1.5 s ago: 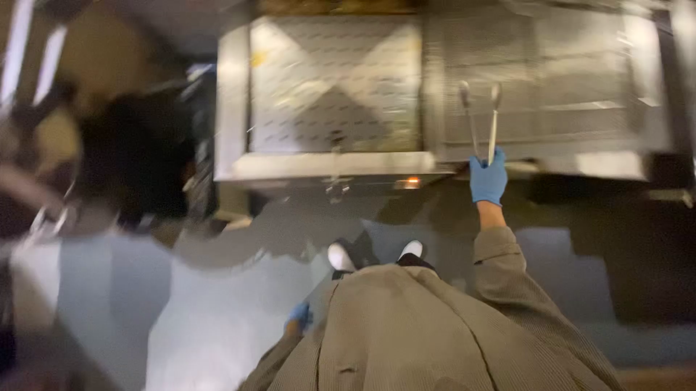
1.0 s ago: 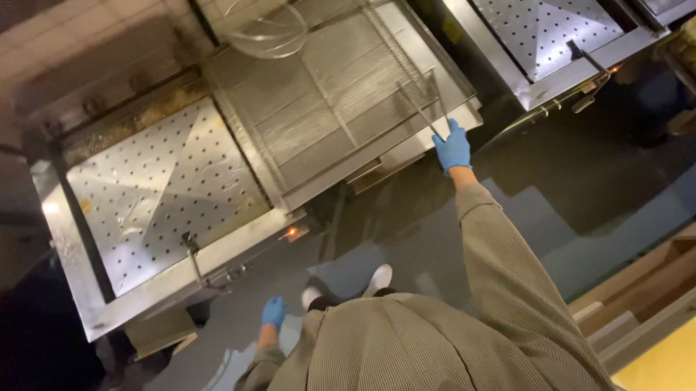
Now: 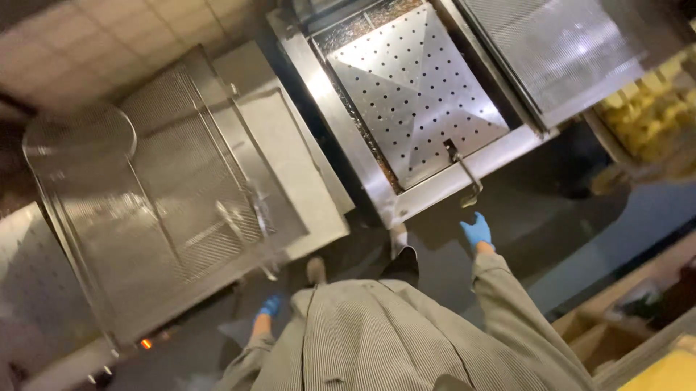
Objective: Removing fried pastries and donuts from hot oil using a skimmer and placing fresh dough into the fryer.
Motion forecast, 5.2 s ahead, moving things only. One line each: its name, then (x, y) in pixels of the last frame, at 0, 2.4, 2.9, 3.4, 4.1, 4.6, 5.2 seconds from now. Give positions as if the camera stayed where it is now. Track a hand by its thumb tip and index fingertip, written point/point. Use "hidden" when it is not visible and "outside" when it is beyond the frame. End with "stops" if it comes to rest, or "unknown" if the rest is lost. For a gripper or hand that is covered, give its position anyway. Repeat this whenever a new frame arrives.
wire mesh skimmer: (80, 147) hidden hidden (79, 7) outside outside (415, 6)
perforated steel fryer lid: (416, 96) hidden outside outside hidden hidden hidden
left hand: (299, 294)/(298, 297) (384, 287)/(378, 286) (386, 294)/(383, 295) unknown

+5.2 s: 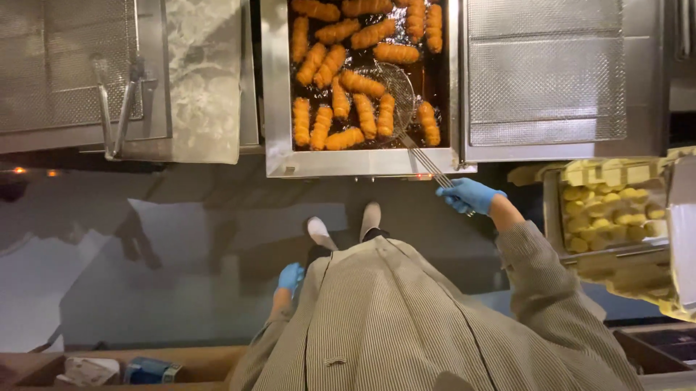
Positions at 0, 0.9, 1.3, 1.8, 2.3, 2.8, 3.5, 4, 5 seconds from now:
wire mesh skimmer: (381, 100) (366, 102) (420, 60) (548, 50) (478, 50) (384, 103) (415, 71) (414, 38) (568, 38)
bunch of fried twisted pastries: (357, 109) (354, 96) (420, 48) (604, 62) outside stops
bunch of fried twisted pastries: hidden hidden hidden hidden hidden hidden (430, 60) (418, 35) (611, 79)
left hand: (299, 259)/(305, 263) (286, 255)/(288, 257) (289, 250)/(291, 250) (286, 256)/(287, 256) (292, 248)/(295, 249) (295, 243)/(297, 244) (295, 251)/(298, 251) (299, 268)/(304, 269) (295, 247)/(298, 250)
right hand: (443, 188)/(441, 195) (428, 184)/(427, 195) (438, 181)/(436, 190) (511, 152)/(511, 162) (481, 154)/(483, 165) (429, 196)/(432, 203) (444, 153)/(442, 157) (430, 129)/(428, 133) (519, 126)/(524, 142)

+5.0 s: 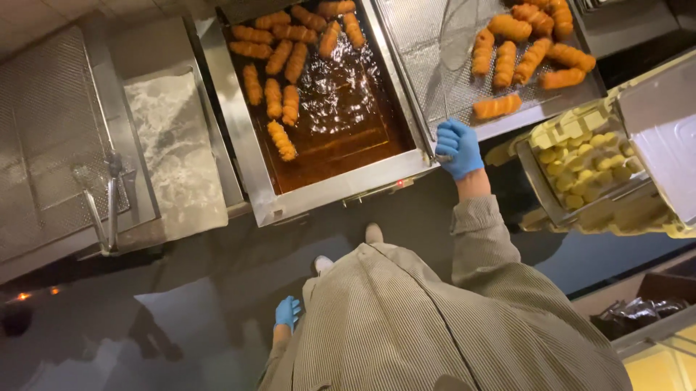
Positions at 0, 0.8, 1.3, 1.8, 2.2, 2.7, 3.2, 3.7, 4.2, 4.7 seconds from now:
wire mesh skimmer: (458, 33) (305, 105) (279, 65) (333, 33) outside outside (388, 2) (315, 89) (337, 42) (355, 45)
bunch of fried twisted pastries: (508, 54) (513, 41) stops
bunch of fried twisted pastries: hidden (290, 82) (274, 60) (332, 28) outside stops
bunch of fried twisted pastries: hidden hidden hidden hidden (340, 22) (340, 22) (340, 22) (340, 22) (341, 33) (359, 39)
left hand: (290, 291)/(295, 293) (297, 292)/(301, 292) (301, 311)/(305, 309) (296, 295)/(299, 296) (293, 285)/(296, 284) (292, 291)/(296, 294) (288, 285)/(291, 286) (290, 282)/(293, 283) (314, 319)/(318, 317) (308, 305)/(316, 307)
right hand: (448, 118)/(457, 130) (361, 161)/(365, 165) (329, 125)/(328, 129) (370, 130)/(372, 133) (441, 76)/(451, 84) (429, 52)/(435, 62) (424, 84)/(429, 93) (380, 141)/(386, 143) (372, 103)/(367, 105) (394, 142)/(396, 146)

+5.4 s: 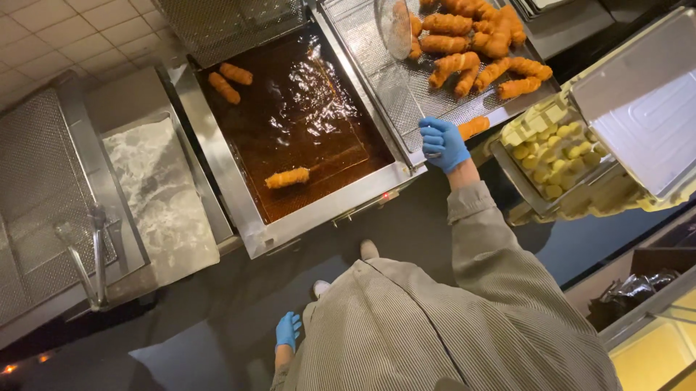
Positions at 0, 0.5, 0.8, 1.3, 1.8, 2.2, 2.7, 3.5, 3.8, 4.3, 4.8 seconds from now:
wire mesh skimmer: (394, 24) (321, 98) (286, 149) (258, 94) (245, 72) (314, 71) outside outside outside outside outside
bunch of three fried twisted pastries: hidden hidden hidden (223, 87) (220, 68) (306, 66) (409, 14) outside stops
left hand: (290, 308)/(293, 308) (292, 321)/(296, 322) (290, 318)/(294, 317) (301, 324)/(305, 322) (308, 354)/(316, 358) (271, 311)/(276, 310) (284, 312)/(287, 313) (292, 318)/(295, 319) (292, 316)/(295, 316) (298, 328)/(301, 329) (294, 321)/(298, 320)
right hand: (428, 118)/(438, 127) (398, 157)/(400, 161) (377, 184)/(378, 191) (313, 136)/(313, 142) (309, 150)/(311, 154) (357, 165)/(358, 170) (404, 66)/(415, 75) (390, 73)/(397, 82) (381, 74)/(385, 81) (382, 66)/(386, 74) (372, 79)/(379, 87)

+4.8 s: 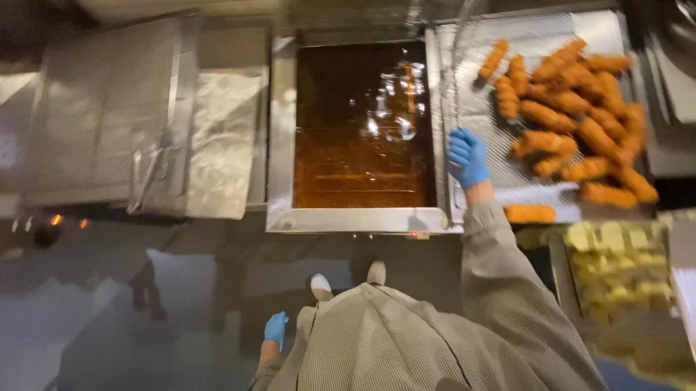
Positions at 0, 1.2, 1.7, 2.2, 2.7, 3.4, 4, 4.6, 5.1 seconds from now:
wire mesh skimmer: (468, 16) (141, 96) (209, 98) (209, 98) (209, 98) (209, 98) (209, 98) (209, 98) (118, 121)
left hand: (284, 306)/(288, 307) (132, 314)/(136, 314) (106, 285)/(86, 289) (83, 269)/(74, 275) (80, 265)/(77, 262) outside unknown
right hand: (461, 125)/(465, 135) (267, 89)/(276, 88) (218, 115)/(218, 107) (59, 292)/(54, 291) (136, 309)/(148, 303) (149, 234)/(155, 227) (161, 206)/(166, 199) (165, 207)/(175, 198) (240, 134)/(239, 126)

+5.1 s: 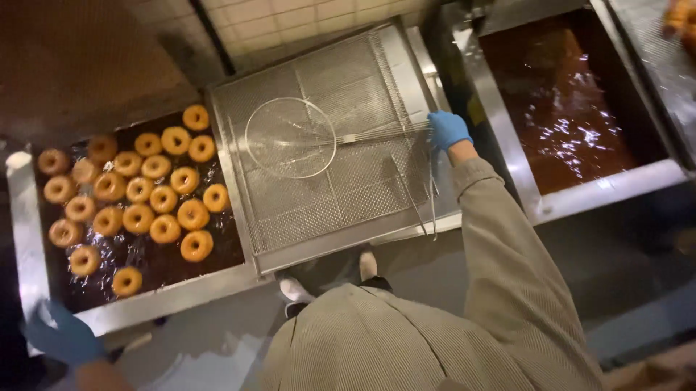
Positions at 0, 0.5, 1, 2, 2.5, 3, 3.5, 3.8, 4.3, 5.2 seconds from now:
wire mesh skimmer: (290, 138) (286, 144) (237, 111) (183, 214) (247, 141) (209, 171) (239, 154) (242, 116) (234, 121) (234, 139)
bunch of ring donuts: hidden hidden (227, 173) (139, 247) (187, 183) (250, 192) stops
bunch of ring donuts: hidden hidden hidden hidden hidden (201, 153) (216, 150) (227, 123) (221, 121) (377, 113)
left hand: (56, 307)/(47, 301) outside outside (219, 385)/(223, 383) (193, 379)/(201, 375) (189, 370)/(196, 368) outside/(216, 390) outside (197, 375)/(207, 370) (211, 365)/(218, 359)
right hand: (435, 127)/(431, 118) (400, 150)/(414, 151) (314, 150)/(319, 146) (276, 253)/(280, 260) (294, 233)/(296, 243) (279, 251)/(279, 258) (282, 198)/(282, 200) (276, 175)/(275, 178) (279, 211)/(282, 216) (294, 203)/(291, 203)

